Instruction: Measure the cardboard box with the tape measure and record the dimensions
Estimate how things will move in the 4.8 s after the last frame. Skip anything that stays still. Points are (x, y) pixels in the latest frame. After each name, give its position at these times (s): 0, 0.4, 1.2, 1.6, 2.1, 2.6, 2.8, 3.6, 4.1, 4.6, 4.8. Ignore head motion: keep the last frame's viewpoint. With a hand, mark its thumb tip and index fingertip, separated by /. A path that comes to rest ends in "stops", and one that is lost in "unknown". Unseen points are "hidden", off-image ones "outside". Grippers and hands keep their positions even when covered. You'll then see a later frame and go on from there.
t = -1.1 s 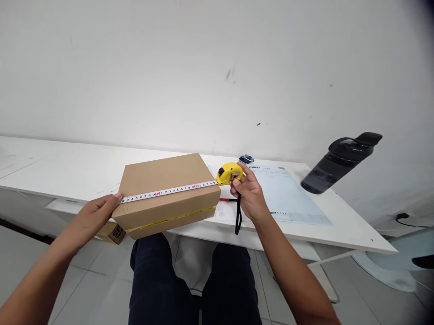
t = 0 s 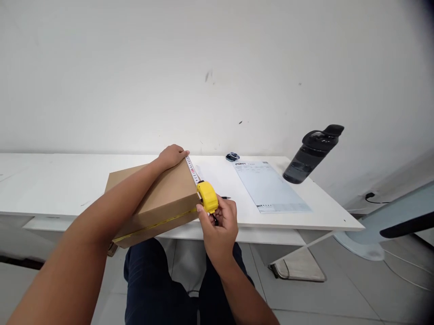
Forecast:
cardboard box with yellow tape: (156, 202) (156, 202) (149, 199) (148, 181) (173, 163) (163, 175) (163, 175) (164, 174) (160, 192) (159, 198) (159, 198)
yellow tape measure: (208, 197) (223, 223) (209, 236) (205, 217) (226, 170) (206, 168) (206, 172) (224, 185) (199, 214) (208, 197) (198, 219)
left hand: (192, 154)/(181, 161) (186, 155)/(178, 163) (179, 209)/(181, 182) (163, 209)/(177, 192) (167, 209)/(151, 194) (155, 196)/(132, 177) (154, 197)/(132, 177) (146, 197)/(135, 179) (158, 157)/(151, 169) (168, 193)/(171, 168) (161, 215)/(184, 209)
right hand: (200, 205)/(207, 194) (219, 233)/(233, 218) (203, 239)/(201, 228) (207, 217)/(201, 208) (226, 174)/(217, 179) (205, 172)/(199, 178) (205, 175)/(199, 181) (207, 193)/(209, 187) (184, 216)/(186, 216) (194, 209)/(201, 196) (187, 236)/(191, 209)

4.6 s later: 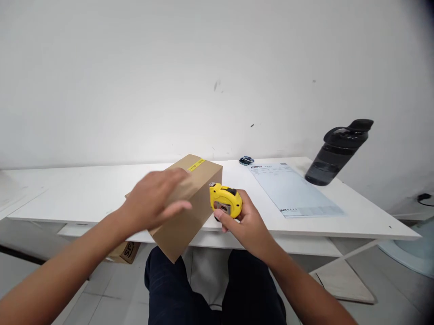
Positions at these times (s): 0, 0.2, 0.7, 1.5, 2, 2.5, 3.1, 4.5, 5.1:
yellow tape measure: (226, 200) (218, 223) (215, 233) (216, 201) (203, 199) (225, 309) (228, 276) (232, 246) (232, 246)
red and black pen: (236, 201) (236, 201) (236, 201) (236, 201) (236, 201) (236, 201) (236, 201) (242, 207) (242, 208)
left hand: (187, 197)/(188, 173) (182, 219)/(204, 213) (178, 233)/(188, 225) (153, 180)/(158, 180) (164, 178)/(158, 182) (194, 310)/(189, 307) (238, 289)/(213, 242) (239, 254)/(229, 225) (241, 255)/(229, 224)
right hand: (213, 213)/(219, 200) (208, 240)/(210, 213) (208, 253)/(205, 227) (217, 210)/(217, 190) (204, 208)/(201, 188) (232, 308)/(224, 282) (248, 204)/(250, 198) (229, 215)/(232, 219) (231, 216)/(232, 220)

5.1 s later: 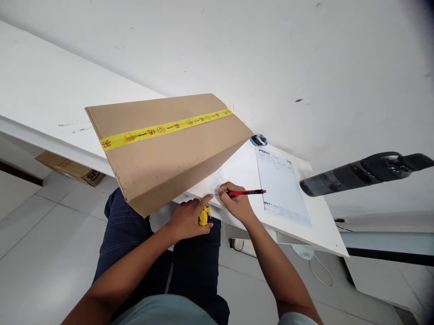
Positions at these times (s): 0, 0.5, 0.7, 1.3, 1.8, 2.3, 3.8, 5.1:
red and black pen: (244, 192) (246, 191) (245, 190) (246, 189) (246, 189) (256, 185) (256, 177) hidden
right hand: (220, 191)/(219, 195) (222, 190)/(221, 194) (220, 191)/(220, 195) (221, 189)/(222, 194) (222, 191)/(223, 195) (240, 172)/(236, 176) (252, 174)/(264, 165) (235, 172)/(235, 160)

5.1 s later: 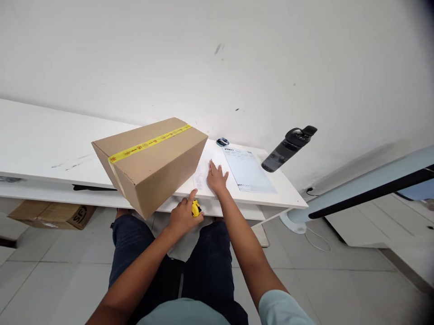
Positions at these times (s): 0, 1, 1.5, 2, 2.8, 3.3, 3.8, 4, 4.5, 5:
cardboard box with yellow tape: (151, 165) (151, 165) (151, 165) (151, 165) (151, 160) (131, 154) (127, 130) (125, 131) (156, 139) (180, 132)
yellow tape measure: (196, 209) (196, 210) (196, 208) (205, 221) (186, 237) (184, 235) (188, 232) (187, 233) (193, 229) (204, 193)
left hand: (200, 213)/(194, 190) (199, 217)/(191, 190) (204, 216)/(193, 191) (197, 216)/(203, 207) (133, 182)/(144, 152) (122, 202)/(129, 185) (160, 190)/(135, 169) (147, 191)/(118, 177) (175, 207)/(170, 189) (180, 214)/(187, 199)
right hand: (211, 171)/(210, 162) (212, 168)/(222, 158) (218, 165)/(225, 156) (196, 236)/(216, 219) (180, 237)/(183, 223) (176, 236)/(178, 226) (180, 232)/(183, 223) (181, 233)/(183, 224) (186, 231)/(192, 221) (203, 213)/(198, 177)

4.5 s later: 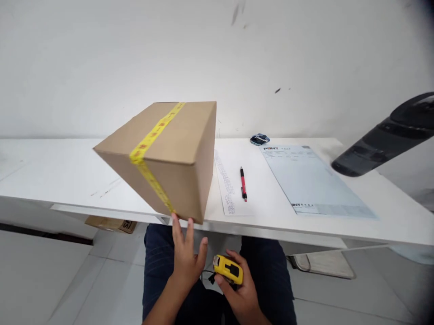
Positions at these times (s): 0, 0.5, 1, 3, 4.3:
cardboard box with yellow tape: (170, 158) (181, 165) stops
yellow tape measure: (229, 269) (231, 272) (294, 145) (287, 237) (211, 145)
left hand: (201, 238)/(191, 221) (196, 292)/(202, 280) (85, 189)/(86, 175) (171, 190)/(181, 186) (181, 105)/(181, 109)
right hand: (219, 272)/(227, 254) (231, 314)/(217, 238) (311, 169)/(334, 141) (289, 271)/(300, 236) (194, 182)/(232, 145)

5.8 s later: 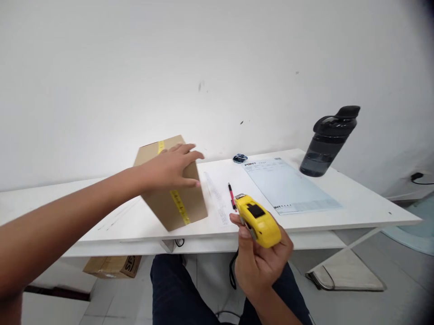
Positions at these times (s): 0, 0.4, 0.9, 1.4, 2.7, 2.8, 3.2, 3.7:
cardboard box with yellow tape: (171, 183) (132, 195) (160, 205) (164, 201) stops
yellow tape measure: (258, 221) (223, 196) (220, 198) (185, 253) (216, 180) (216, 178) (217, 180) (235, 212)
left hand: (209, 183)/(211, 156) (100, 202)/(94, 183) (117, 226)/(115, 213) (164, 265)/(172, 254) (117, 223)/(118, 207) (118, 222)/(118, 208) (118, 223)/(117, 214) (139, 251)/(141, 252)
right hand: (237, 231)/(260, 217) (222, 199)/(223, 194) (222, 199)/(222, 191) (191, 266)/(185, 242) (218, 183)/(220, 167) (219, 183)/(220, 168) (218, 183)/(220, 169) (238, 217)/(235, 200)

